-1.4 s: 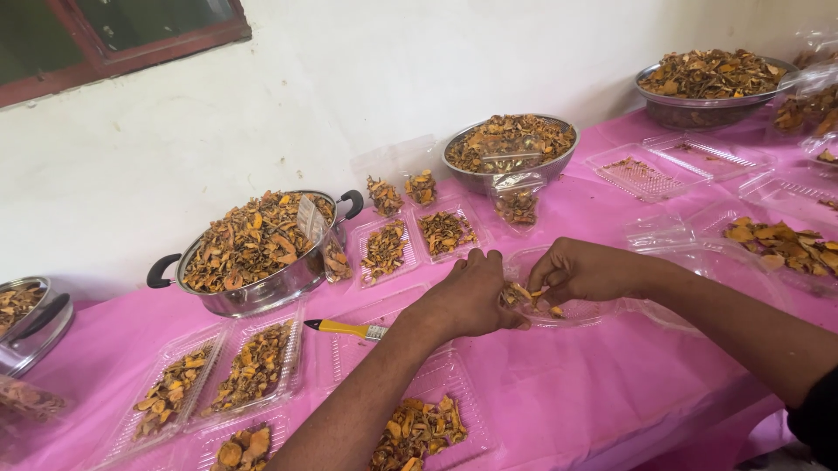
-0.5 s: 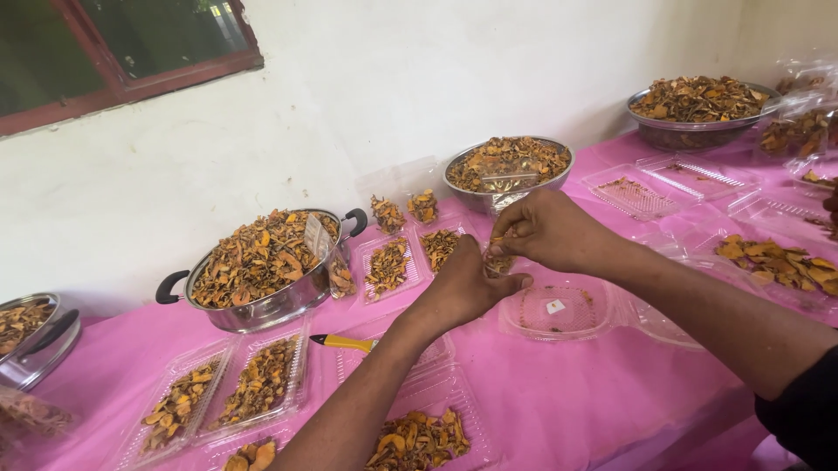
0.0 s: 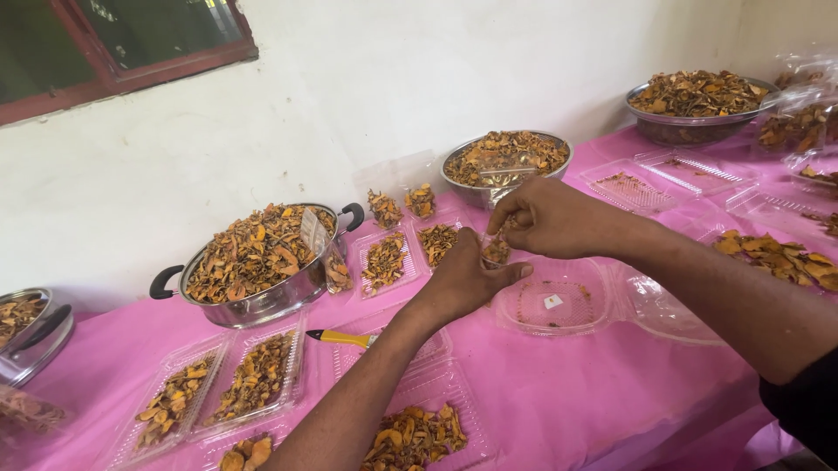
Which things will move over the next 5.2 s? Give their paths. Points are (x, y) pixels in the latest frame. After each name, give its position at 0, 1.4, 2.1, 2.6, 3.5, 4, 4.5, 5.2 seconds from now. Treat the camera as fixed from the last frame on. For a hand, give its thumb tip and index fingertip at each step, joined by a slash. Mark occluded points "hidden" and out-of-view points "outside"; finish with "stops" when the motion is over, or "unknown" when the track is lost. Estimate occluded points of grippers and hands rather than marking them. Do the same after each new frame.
small clear zip bag of dried turmeric slices: (495, 253) (509, 304) (507, 301) (499, 271) (471, 304) (459, 311) (465, 330) (453, 320)
left hand: (535, 273)/(485, 256) (521, 336)/(493, 287) (522, 335)/(491, 287) (537, 292)/(488, 264) (450, 262)/(448, 283) (428, 268)/(430, 290) (443, 277)/(442, 296) (424, 276)/(423, 300)
right hand: (510, 237)/(486, 238) (540, 332)/(518, 332) (537, 324)/(524, 329) (515, 259)/(493, 253) (501, 288)/(486, 258) (478, 299)/(460, 255) (472, 315)/(440, 310) (476, 308)/(460, 305)

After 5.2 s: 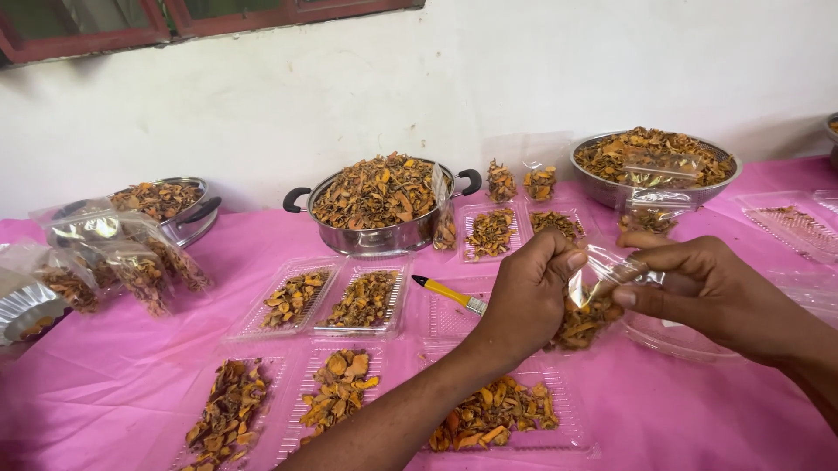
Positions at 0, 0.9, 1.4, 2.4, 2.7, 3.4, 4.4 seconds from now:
small clear zip bag of dried turmeric slices: (592, 304) (547, 327) (537, 338) (505, 400) (500, 409) (475, 434) (491, 456)
left hand: (578, 251)/(569, 274) (544, 286)/(548, 293) (523, 309)/(529, 307) (498, 386)/(466, 337) (495, 378)/(462, 341) (460, 404)/(478, 360) (451, 421)/(499, 417)
right hand: (618, 300)/(597, 292) (582, 286)/(568, 278) (604, 292)/(552, 279) (546, 375)/(522, 369) (540, 390)/(535, 396) (495, 416)/(487, 425) (524, 460)/(507, 462)

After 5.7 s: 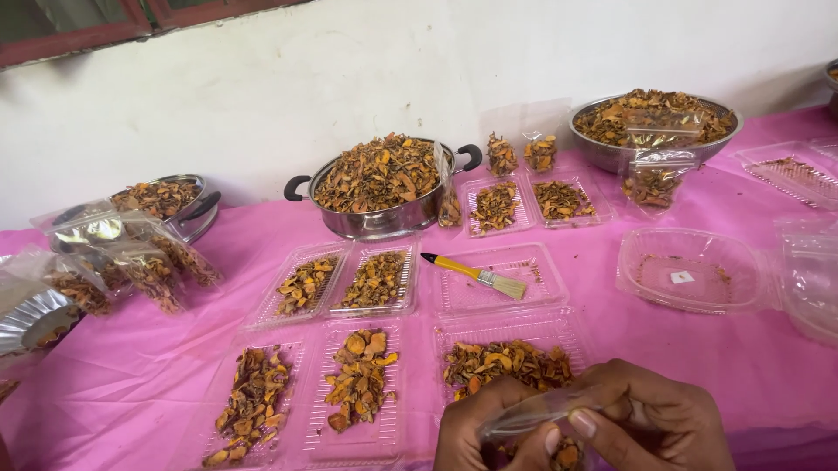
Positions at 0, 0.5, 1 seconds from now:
small clear zip bag of dried turmeric slices: (540, 438) (559, 454) (580, 449)
left hand: (559, 422)/(552, 424) (566, 438)/(547, 448) (544, 446)/(531, 457)
right hand: (574, 421)/(561, 409) (575, 444)/(562, 425) (603, 437)/(591, 433)

